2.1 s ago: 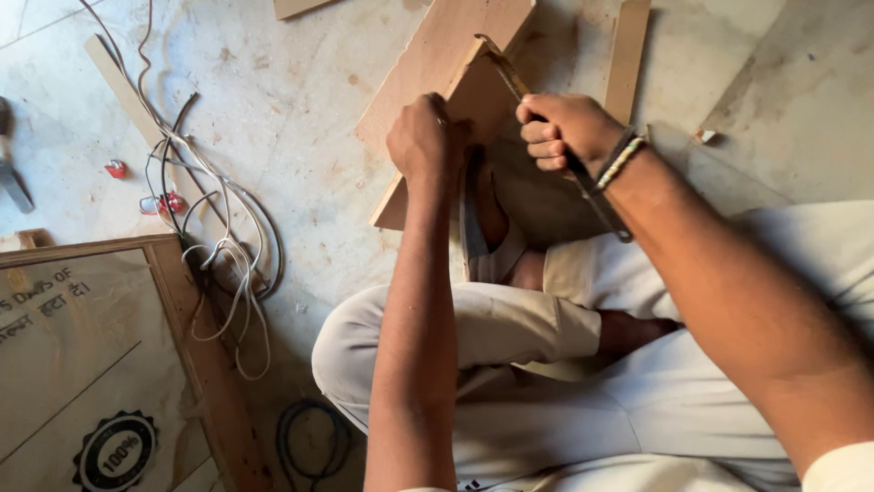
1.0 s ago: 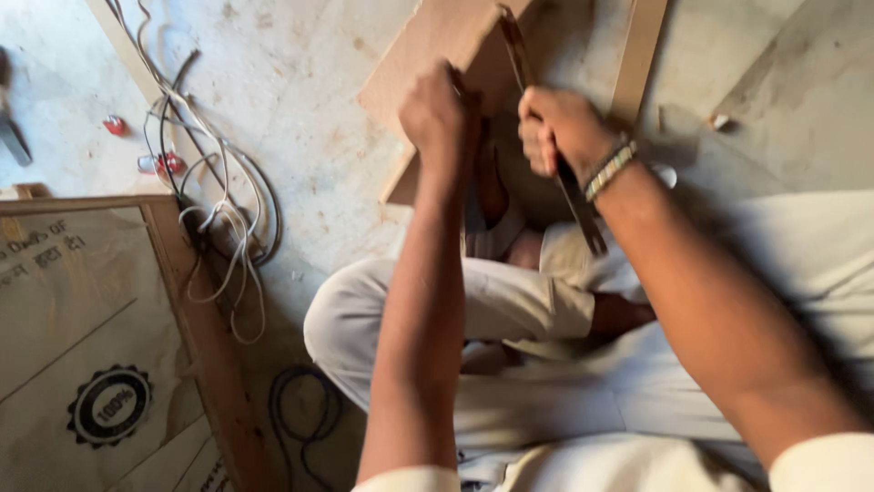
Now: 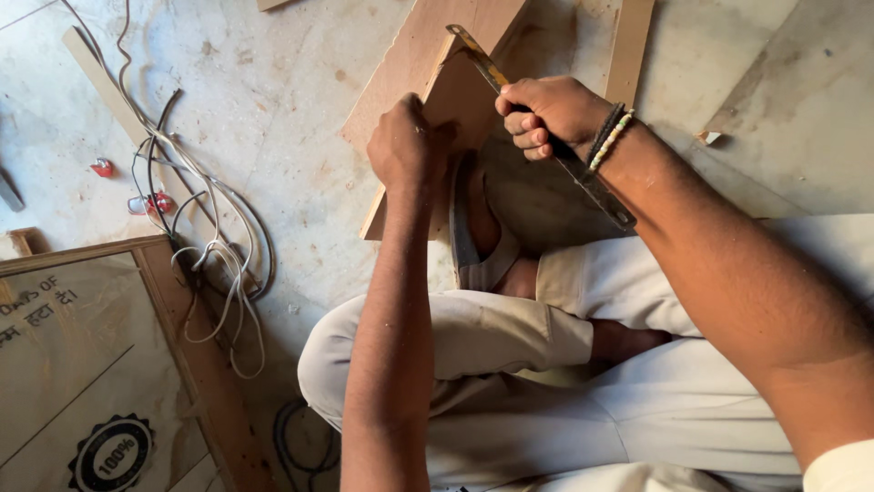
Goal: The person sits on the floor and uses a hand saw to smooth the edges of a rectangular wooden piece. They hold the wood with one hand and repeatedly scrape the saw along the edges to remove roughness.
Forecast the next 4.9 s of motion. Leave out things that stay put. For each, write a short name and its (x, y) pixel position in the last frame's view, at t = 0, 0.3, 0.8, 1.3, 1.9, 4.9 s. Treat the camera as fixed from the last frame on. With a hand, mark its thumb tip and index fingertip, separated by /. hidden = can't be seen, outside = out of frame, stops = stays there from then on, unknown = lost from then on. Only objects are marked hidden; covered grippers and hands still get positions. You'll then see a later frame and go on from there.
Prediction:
orange and black saw blade: (542, 126) (540, 114) (522, 118) (709, 171) (614, 193) (603, 91)
short plywood piece: (437, 134) (438, 139) (428, 146) (434, 137) (420, 140) hidden
left hand: (455, 129)/(425, 126) (454, 129)/(435, 124) (464, 127)/(441, 121) (461, 124)/(428, 113) (452, 99)/(400, 92) unknown
right hand: (503, 91)/(508, 112) (501, 74)/(504, 95) (493, 87)/(497, 103) (712, 121)/(688, 145) (596, 183)/(583, 164) (580, 77)/(574, 76)

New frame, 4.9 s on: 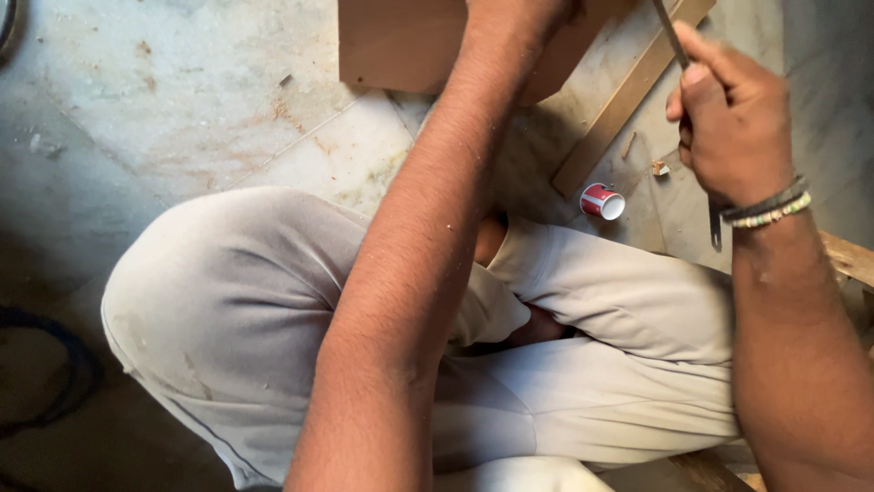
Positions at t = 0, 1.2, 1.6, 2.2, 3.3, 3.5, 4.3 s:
orange and black saw blade: (694, 89) (676, 92) (687, 98) (668, 75) (612, 120) (602, 95) (647, 131)
right hand: (687, 59)/(668, 52) (652, 20)/(640, 60) (681, 51)/(669, 92) (664, 38)/(654, 38) (608, 122)/(620, 76) (598, 108)/(598, 66) (646, 129)/(636, 95)

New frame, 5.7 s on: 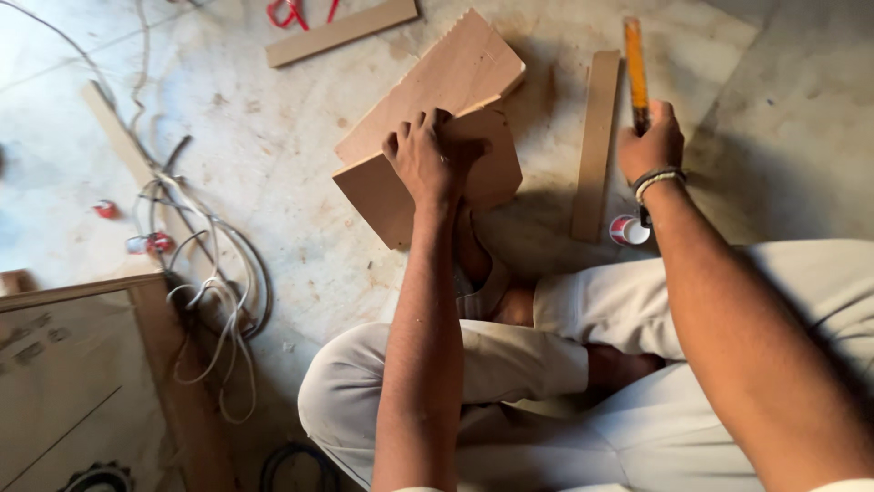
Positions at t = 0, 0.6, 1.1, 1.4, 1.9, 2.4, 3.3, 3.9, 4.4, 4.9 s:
orange and black saw blade: (640, 120) (554, 124) (563, 135) (571, 175) (540, 154) (519, 148) (532, 170) (538, 147) (544, 154) (536, 160)
short plywood piece: (429, 172) (439, 174) (439, 171) (434, 170) (427, 173) (426, 170) (424, 173) (423, 177) (430, 173) (439, 187)
left hand: (488, 148)/(452, 122) (457, 141)/(451, 142) (490, 162)/(462, 134) (486, 156)/(461, 137) (482, 154)/(456, 138) (476, 151)/(451, 134) (475, 164)/(448, 144) (473, 164)/(450, 153) (474, 158)/(455, 145) (471, 171)/(457, 162)
right hand: (629, 125)/(642, 108) (550, 117)/(535, 130) (557, 131)/(549, 135) (555, 148)/(546, 152) (524, 144)/(521, 148) (506, 140)/(504, 144) (524, 158)/(521, 163) (524, 133)/(520, 139) (533, 144)/(530, 153) (524, 148)/(520, 155)

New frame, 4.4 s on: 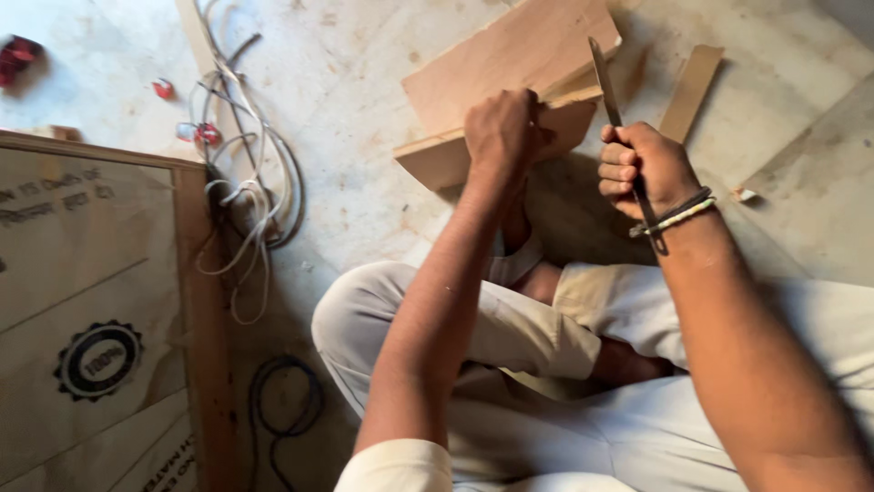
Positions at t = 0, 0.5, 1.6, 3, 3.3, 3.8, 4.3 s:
orange and black saw blade: (627, 148) (615, 153) (621, 241) (614, 169) (605, 171) (615, 162) (634, 199)
short plywood piece: (498, 142) (505, 158) (507, 143) (496, 154) (489, 159) (482, 155) (472, 140)
left hand: (548, 136)/(533, 118) (542, 149)/(531, 136) (532, 100)/(523, 88) (551, 148)/(531, 125) (550, 155)/(537, 131) (543, 133)/(533, 112) (528, 113)/(510, 82)
right hand: (617, 135)/(612, 143) (606, 137)/(600, 144) (630, 230)/(626, 243) (601, 148)/(594, 159) (596, 151)/(589, 161) (603, 144)/(595, 156) (645, 186)/(644, 203)

